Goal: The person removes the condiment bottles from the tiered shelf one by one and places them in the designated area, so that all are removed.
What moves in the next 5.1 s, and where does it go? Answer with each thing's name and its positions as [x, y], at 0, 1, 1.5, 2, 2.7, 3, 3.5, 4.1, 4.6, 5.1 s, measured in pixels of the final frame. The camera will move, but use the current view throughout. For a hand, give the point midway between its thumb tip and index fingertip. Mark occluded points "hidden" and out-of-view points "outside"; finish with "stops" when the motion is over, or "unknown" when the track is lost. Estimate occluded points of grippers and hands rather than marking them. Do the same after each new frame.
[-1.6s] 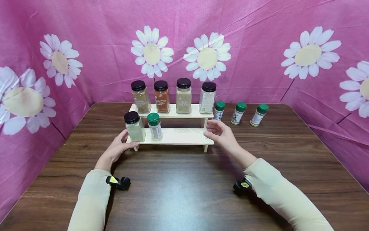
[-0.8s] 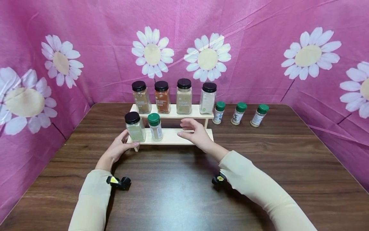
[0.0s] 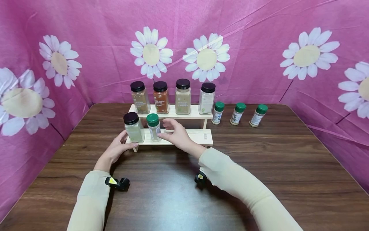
small green-capped spice bottle: [155, 128] [154, 127] [157, 129] [166, 132] [183, 137] [194, 137] [213, 137] [233, 137] [236, 135] [229, 130]
right hand: [163, 128] [154, 126] [156, 128] [166, 131] [184, 137] [195, 137] [216, 136] [236, 136] [239, 134] [232, 128]

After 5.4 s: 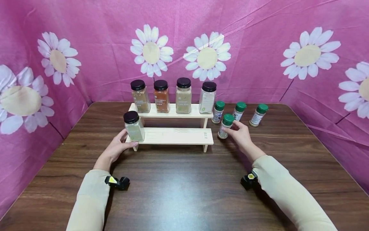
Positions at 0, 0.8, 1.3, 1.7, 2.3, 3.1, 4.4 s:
right hand: [229, 125] [225, 123] [225, 122] [225, 122] [233, 123] [239, 131] [198, 135]

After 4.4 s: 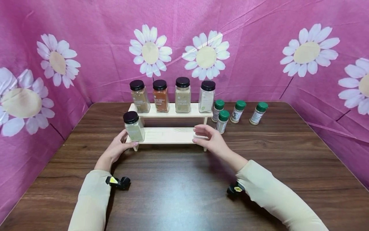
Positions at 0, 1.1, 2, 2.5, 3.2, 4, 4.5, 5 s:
black-lidded jar of pale green spice: [134, 126] [134, 126] [134, 126] [134, 126] [138, 127] [154, 133] [173, 136] [193, 137]
right hand: [198, 134] [159, 133] [140, 125] [136, 124] [140, 125] [158, 129] [177, 133] [199, 135]

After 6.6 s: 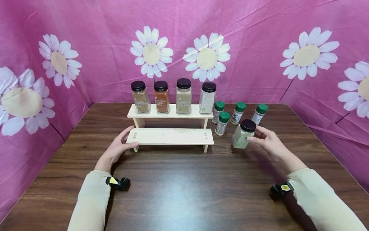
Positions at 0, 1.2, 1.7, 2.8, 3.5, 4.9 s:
black-lidded jar of pale green spice: [244, 134] [244, 125] stops
right hand: [253, 133] [252, 124] [252, 124] [253, 120] [258, 108] [223, 99]

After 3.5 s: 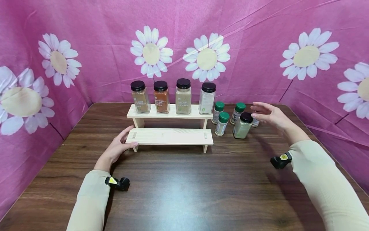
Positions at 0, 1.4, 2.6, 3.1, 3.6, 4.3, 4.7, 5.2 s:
black-lidded jar of white seasoning: [207, 98] [207, 98] [207, 98] [207, 98] [208, 96] [228, 90] [243, 87] [265, 89]
right hand: [257, 109] [223, 99] [209, 98] [209, 98] [209, 95] [229, 89] [244, 86] [266, 88]

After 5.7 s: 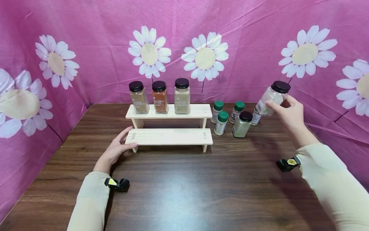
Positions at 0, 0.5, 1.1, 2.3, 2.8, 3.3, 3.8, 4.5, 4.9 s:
black-lidded jar of white seasoning: [273, 99] [277, 110] [272, 119] [264, 124] stops
right hand: [276, 98] [281, 112] [277, 121] [269, 125] [268, 126] [267, 125] [267, 125] [279, 108] [275, 98]

